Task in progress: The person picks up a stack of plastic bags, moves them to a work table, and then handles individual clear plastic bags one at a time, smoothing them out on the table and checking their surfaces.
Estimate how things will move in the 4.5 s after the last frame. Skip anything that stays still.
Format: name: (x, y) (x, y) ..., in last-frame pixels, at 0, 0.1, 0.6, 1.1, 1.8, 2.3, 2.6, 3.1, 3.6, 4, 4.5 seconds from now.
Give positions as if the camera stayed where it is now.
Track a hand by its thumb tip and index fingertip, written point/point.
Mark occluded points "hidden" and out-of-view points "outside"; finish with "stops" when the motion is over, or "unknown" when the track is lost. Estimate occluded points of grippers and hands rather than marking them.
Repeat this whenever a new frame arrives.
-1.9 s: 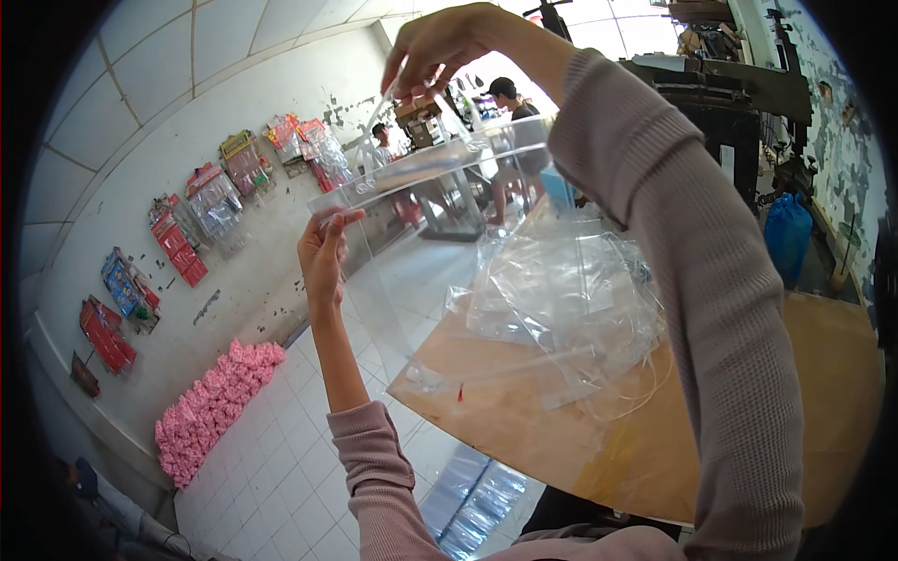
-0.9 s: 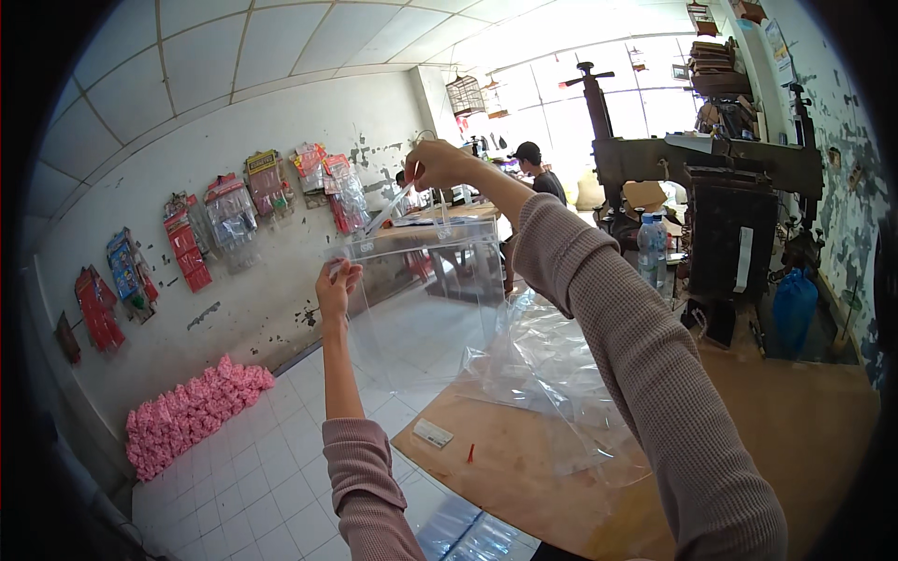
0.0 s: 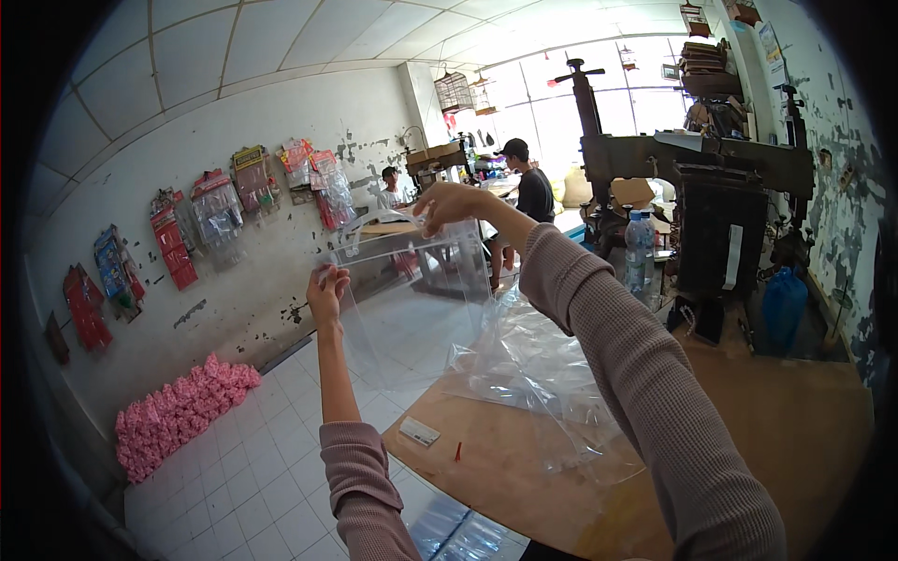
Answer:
clear plastic tote bag: (413, 309) (416, 306) (411, 309) (412, 312) (414, 309) (416, 310) (416, 311) (417, 310) (417, 312) (415, 312) (399, 457)
left hand: (332, 264)/(332, 261) (335, 262)/(334, 260) (341, 258)/(338, 237) (350, 249)/(353, 237) (350, 245)/(354, 233) (356, 249)/(356, 239) (357, 248)/(356, 240) (357, 248)/(356, 238) (356, 251)/(356, 242) (354, 251)/(355, 243) (308, 430)/(306, 430)
right hand: (424, 232)/(417, 213) (424, 225)/(418, 205) (427, 225)/(420, 213) (434, 230)/(446, 225) (439, 228)/(445, 219) (444, 232)/(447, 223) (444, 231)/(451, 223) (446, 232)/(450, 224) (446, 234)/(449, 225) (447, 231)/(448, 225) (485, 482)/(477, 473)

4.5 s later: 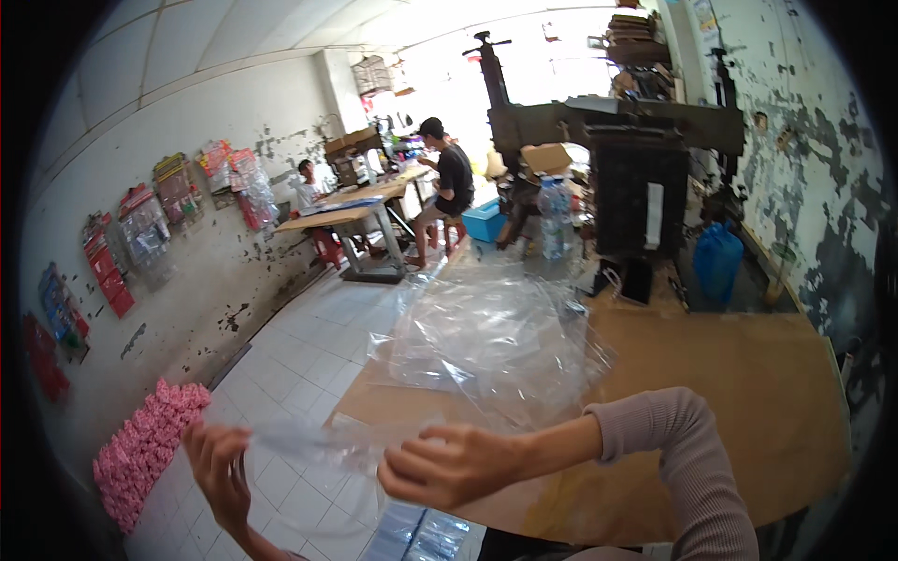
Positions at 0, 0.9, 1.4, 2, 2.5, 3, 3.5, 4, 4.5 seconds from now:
clear plastic tote bag: (320, 452) (747, 382) (788, 417) (797, 394) stops
left hand: (237, 437)/(235, 438) (790, 230)/(799, 207) (727, 435)/(751, 401) (750, 484)/(776, 451) (741, 498)/(766, 469) (752, 450)/(773, 434) (769, 454)/(773, 448) (772, 452)/(777, 446) (758, 452)/(777, 451)
right hand: (405, 467)/(395, 459) (849, 324)/(842, 325) (774, 429)/(785, 399) (778, 442)/(785, 410) (787, 439)/(795, 408) (779, 474)/(788, 461) (771, 469)/(781, 458) (771, 466)/(782, 454) (772, 480)/(776, 460)

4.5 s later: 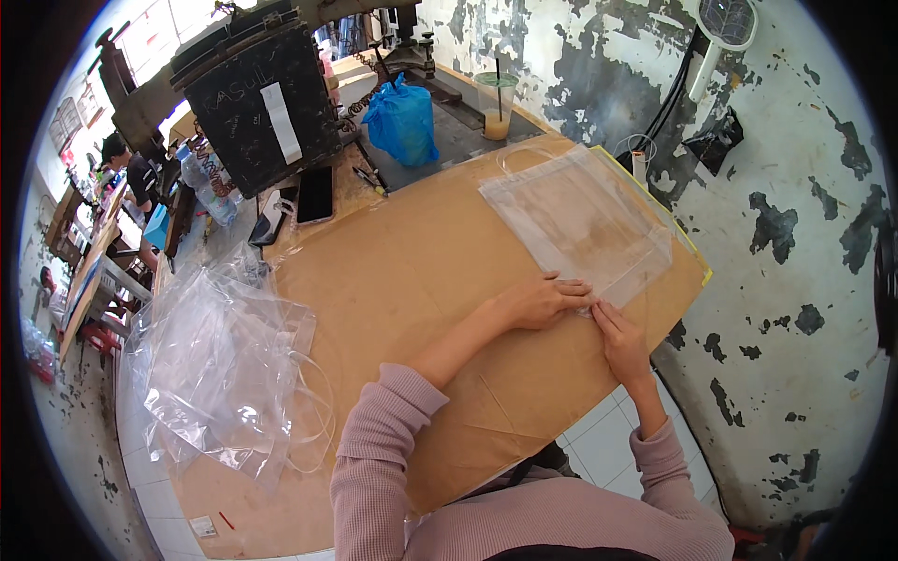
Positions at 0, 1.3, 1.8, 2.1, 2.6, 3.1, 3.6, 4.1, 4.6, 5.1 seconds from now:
clear plastic tote bag: (229, 372) (223, 352) (166, 262) (180, 232) (277, 246) (290, 263) (262, 231) (274, 184) (316, 169) (388, 323)
left hand: (566, 304)/(592, 293) (285, 283)/(283, 269) (104, 125)/(106, 117) (111, 186)/(137, 164) (191, 252)/(200, 237) (173, 262)/(187, 239) (145, 278)/(163, 230) (197, 273)/(215, 239) (227, 244)/(243, 239) (311, 330)/(310, 310)
right hand: (605, 322)/(597, 302) (464, 458)/(440, 442) (428, 354)/(416, 235) (405, 170)/(429, 99) (395, 170)/(401, 161) (376, 201)/(362, 202) (395, 139)/(379, 157) (436, 103)/(409, 100) (485, 85)/(456, 81) (481, 239)/(486, 251)

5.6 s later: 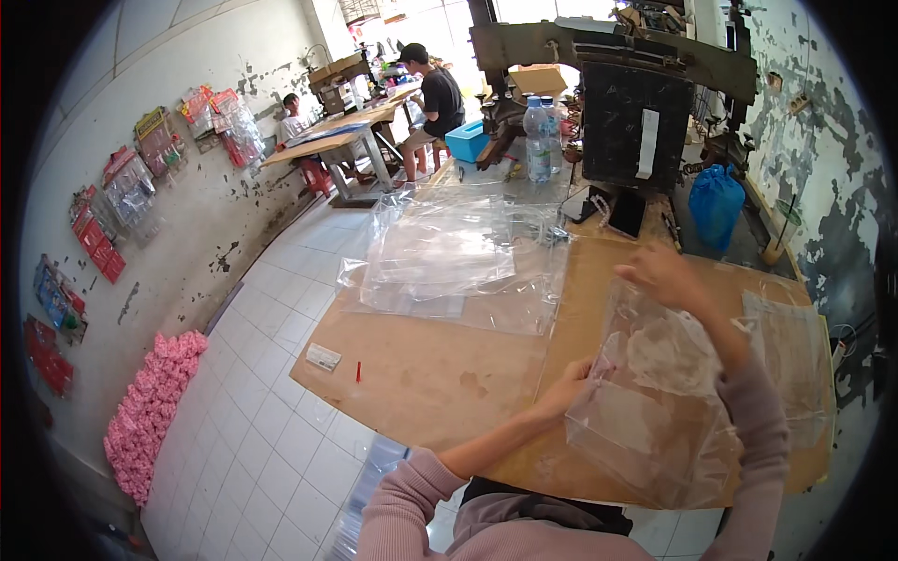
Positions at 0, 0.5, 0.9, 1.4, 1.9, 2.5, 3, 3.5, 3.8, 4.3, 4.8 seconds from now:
clear plastic tote bag: (657, 396) (656, 401) (636, 398) (629, 407) (624, 411) (648, 411) (650, 406) (646, 404) (645, 406) (649, 410) (646, 400)
left hand: (610, 369)/(617, 368) (607, 387)/(611, 377) (580, 369)/(580, 366) (599, 324)/(598, 338) (587, 341)/(578, 346) (574, 421)/(552, 415) (567, 468)/(567, 435) (556, 500)/(580, 472) (542, 499)/(572, 481) (599, 496)/(634, 440) (612, 514)/(652, 502)
right hand: (630, 274)/(641, 269) (620, 274)/(626, 264) (630, 263)/(630, 269) (642, 311)/(623, 303) (609, 309)/(604, 300) (602, 305)/(603, 278) (580, 388)/(570, 352) (580, 398)/(569, 353) (586, 395)/(571, 353) (740, 451)/(757, 413) (668, 504)/(675, 502)

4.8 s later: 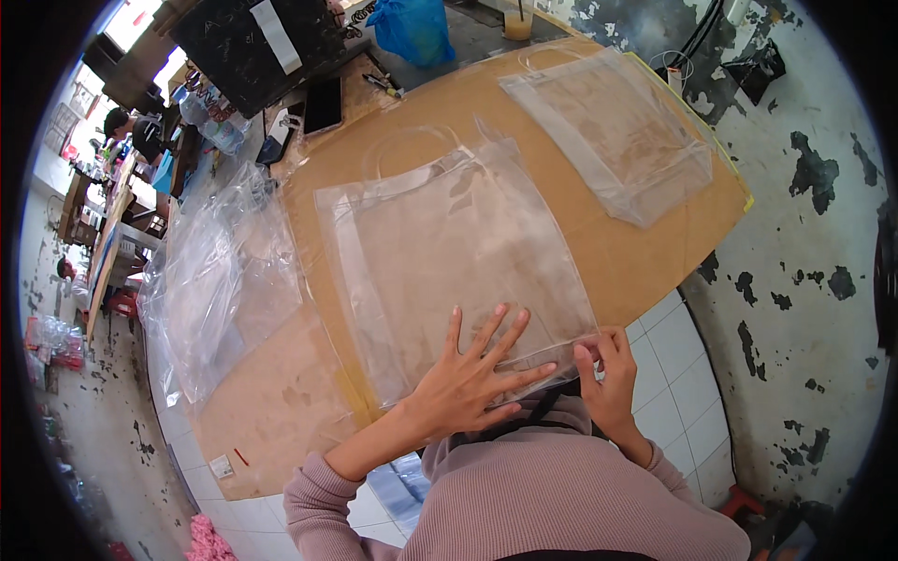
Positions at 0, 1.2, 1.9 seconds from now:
left hand: (523, 402)/(553, 362) (539, 308)/(548, 248) (542, 311)/(553, 258)
right hand: (574, 349)/(583, 338) (537, 195)/(523, 168) (534, 154)/(520, 124)

